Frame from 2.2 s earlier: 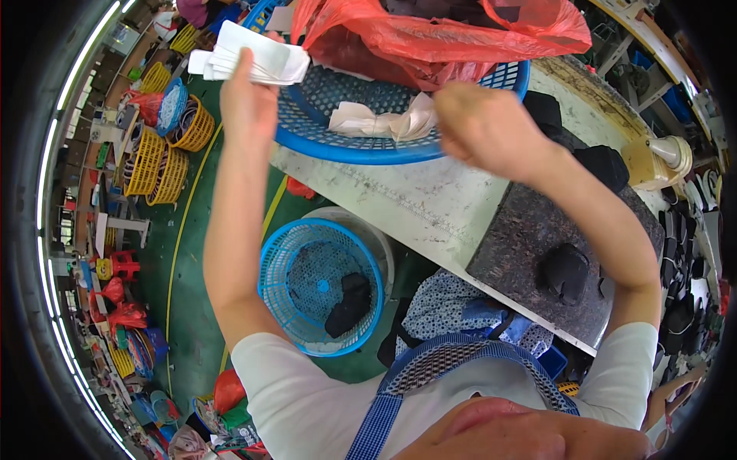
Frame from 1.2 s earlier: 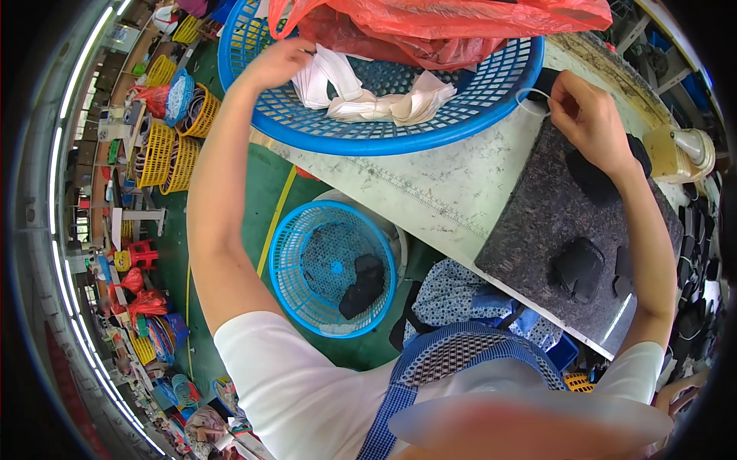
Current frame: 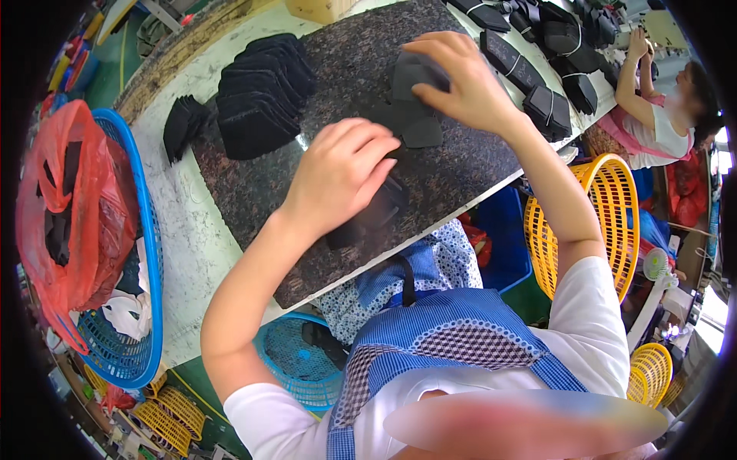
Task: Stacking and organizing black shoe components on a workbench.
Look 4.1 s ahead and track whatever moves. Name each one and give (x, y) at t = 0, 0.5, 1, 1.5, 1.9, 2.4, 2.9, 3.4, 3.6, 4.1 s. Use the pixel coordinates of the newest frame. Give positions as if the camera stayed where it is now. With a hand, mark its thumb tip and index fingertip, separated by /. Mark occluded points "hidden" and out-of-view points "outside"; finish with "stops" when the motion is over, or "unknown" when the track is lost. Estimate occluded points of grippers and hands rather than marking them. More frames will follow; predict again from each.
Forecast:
large stack of black fabric pieces: (264, 97) (264, 97) (264, 97) (264, 97) (252, 105) (264, 95) (268, 102) (258, 70) (253, 77) (261, 85)
small stack of black fabric pieces: (184, 127) (184, 127) (184, 127) (184, 127) (184, 127) (184, 127) (185, 118) (205, 103) (270, 142) (265, 152)
grey notched reinforcement piece: (421, 74) (466, 92) (355, 211) stops
left hand: (385, 169)/(390, 149) (413, 176)/(401, 131) (344, 226)/(342, 246) (318, 222)/(305, 234) (289, 213)/(279, 218) (271, 177)/(257, 165) (230, 141)/(204, 124) (203, 130)/(189, 106) (289, 172)/(277, 145) (270, 216)/(261, 203)
right hand: (432, 81)/(421, 54) (469, 90)/(466, 69) (376, 202)/(400, 207) (379, 176)/(405, 160) (283, 132)/(277, 127) (309, 123)/(289, 115) (308, 118)/(285, 71) (275, 84)/(263, 27) (285, 70)/(278, 38) (278, 143)/(282, 133)

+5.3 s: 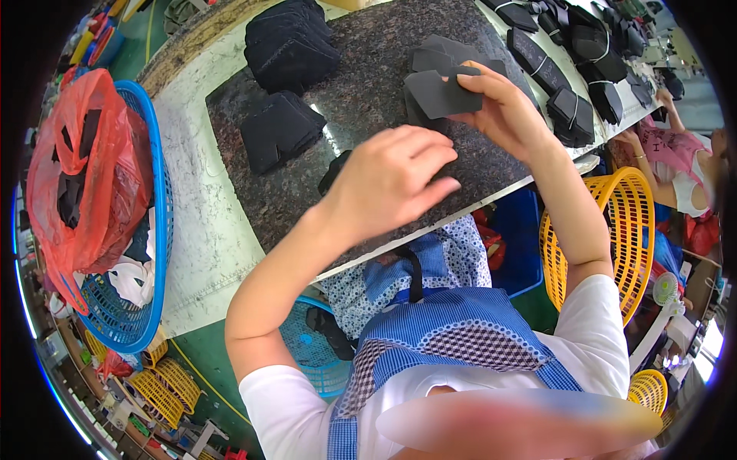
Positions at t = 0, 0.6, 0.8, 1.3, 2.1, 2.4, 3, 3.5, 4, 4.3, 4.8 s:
grey notched reinforcement piece: (442, 93) (398, 240) (369, 186) (372, 190) (372, 190) (372, 190) hidden hidden hidden hidden hidden
black notched fabric piece: hidden hidden hidden hidden (280, 116) (283, 87) (385, 182) stops
left hand: (448, 177)/(447, 147) (383, 254)/(371, 261) (353, 189)/(343, 204) (324, 205)/(303, 215) (297, 160)/(282, 139) (294, 159)/(286, 142) (410, 120)/(410, 94) (415, 106)/(407, 69) (417, 90)/(405, 58) (414, 94)/(408, 61) (408, 87)/(401, 75)
right hand: (464, 78)/(449, 77) (420, 233)/(433, 243) (398, 182)/(415, 194) (385, 145)/(407, 141) (326, 124)/(304, 100) (357, 90)/(340, 72) (436, 76)/(443, 48) (447, 72)/(449, 63) (433, 97)/(441, 73) (435, 96)/(440, 72) (451, 80)/(451, 68)

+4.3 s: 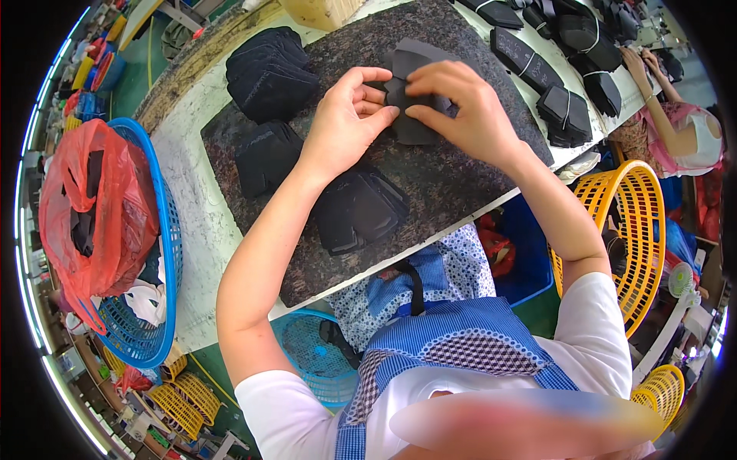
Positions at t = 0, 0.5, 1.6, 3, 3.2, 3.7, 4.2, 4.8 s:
grey notched reinforcement piece: (412, 94) (412, 99) (411, 62) (342, 174) (357, 168) (361, 263) (352, 215) (352, 211)
grey notched reinforcement piece: hidden hidden hidden hidden (376, 132) (419, 111) (419, 111) hidden
left hand: (397, 111)/(388, 77) (392, 103)/(385, 91) (384, 105)/(372, 101) (363, 180)/(365, 179) (368, 192)/(366, 185) (419, 288)/(390, 290) (341, 228)/(343, 246) (317, 231)/(301, 242)
right hand: (418, 111)/(420, 86) (433, 92)/(431, 80) (439, 76)/(438, 72) (372, 168)/(376, 163) (391, 133)/(393, 135) (401, 267)/(396, 257) (373, 204)/(398, 212) (339, 157)/(364, 149)

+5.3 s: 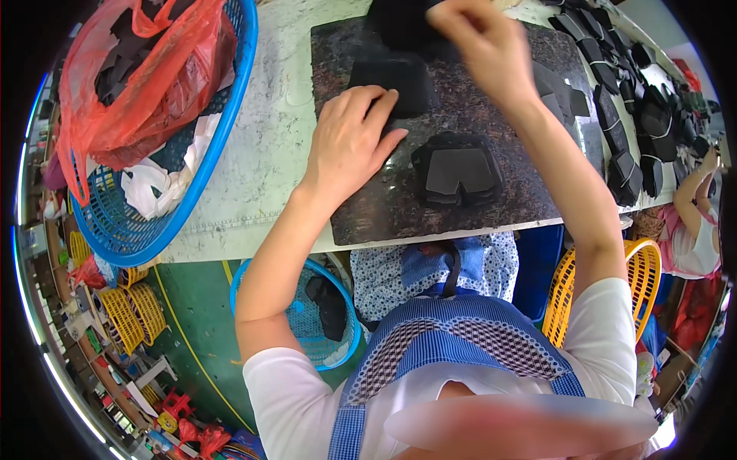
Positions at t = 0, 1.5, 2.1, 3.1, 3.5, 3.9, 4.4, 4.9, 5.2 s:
black notched fabric piece: (408, 16) (446, 143) stops
left hand: (404, 130)/(401, 97) (435, 175)/(421, 188) (479, 236)/(490, 169) (343, 264)/(335, 259) (348, 260)/(345, 254) (346, 261)/(341, 253) (348, 260)/(344, 252) (339, 260)/(336, 253) (337, 260)/(334, 253)
right hand: (438, 34)/(440, 28) (469, 170)/(497, 188) (479, 114)/(497, 120) (402, 21)/(413, 24) (414, 11)/(424, 13) (407, 16)/(425, 21) (406, 24)/(426, 27) (409, 29)/(424, 34) (408, 27)/(411, 29)

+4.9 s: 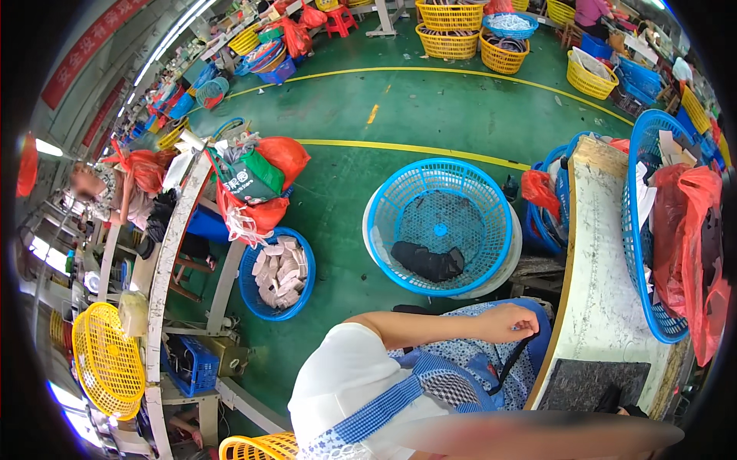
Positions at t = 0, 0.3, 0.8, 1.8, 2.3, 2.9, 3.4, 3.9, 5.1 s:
black notched fabric piece: hidden hidden hidden hidden (609, 401) (568, 432) stops
grey notched reinforcement piece: hidden hidden hidden hidden hidden hidden outside outside (562, 434)
left hand: (532, 335)/(534, 332) (536, 336)/(538, 333) (540, 333)/(544, 330) (554, 337)/(557, 333) (591, 406)/(596, 404) (597, 425)/(603, 430) outside outside (575, 395)/(582, 384)
right hand: (623, 412)/(615, 418) (624, 411)/(620, 411) (624, 410)/(621, 409) (612, 411)/(616, 407) (617, 406)/(616, 403) (545, 448)/(561, 448) outside outside (577, 443)/(567, 453)

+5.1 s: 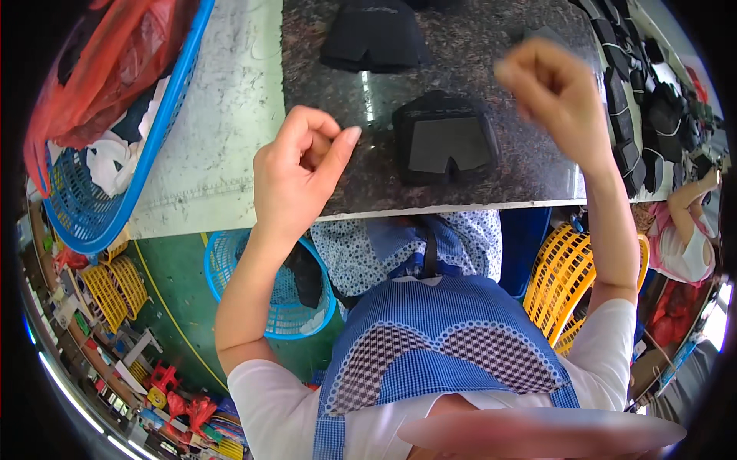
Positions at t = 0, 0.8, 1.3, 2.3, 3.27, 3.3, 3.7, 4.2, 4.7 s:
black notched fabric piece: (373, 32) outside (448, 106) stops
grey notched reinforcement piece: hidden hidden hidden (533, 68) (535, 180) (521, 197) (450, 146) (446, 135) (459, 148)
left hand: (367, 133)/(344, 134) (377, 68)/(375, 41) (502, 93)/(514, 61) (506, 76)/(521, 38) (542, 180)/(525, 144) (517, 204)/(503, 175) (430, 142)/(395, 160) (428, 149)/(413, 131) (431, 193)/(430, 125)
right hand: (473, 80)/(497, 90) outside (558, 64)/(566, 41) (553, 62)/(555, 59) (556, 177)/(561, 170) (540, 188)/(547, 177) (478, 134)/(490, 152) (467, 132)/(493, 146) (391, 41)/(398, 28)

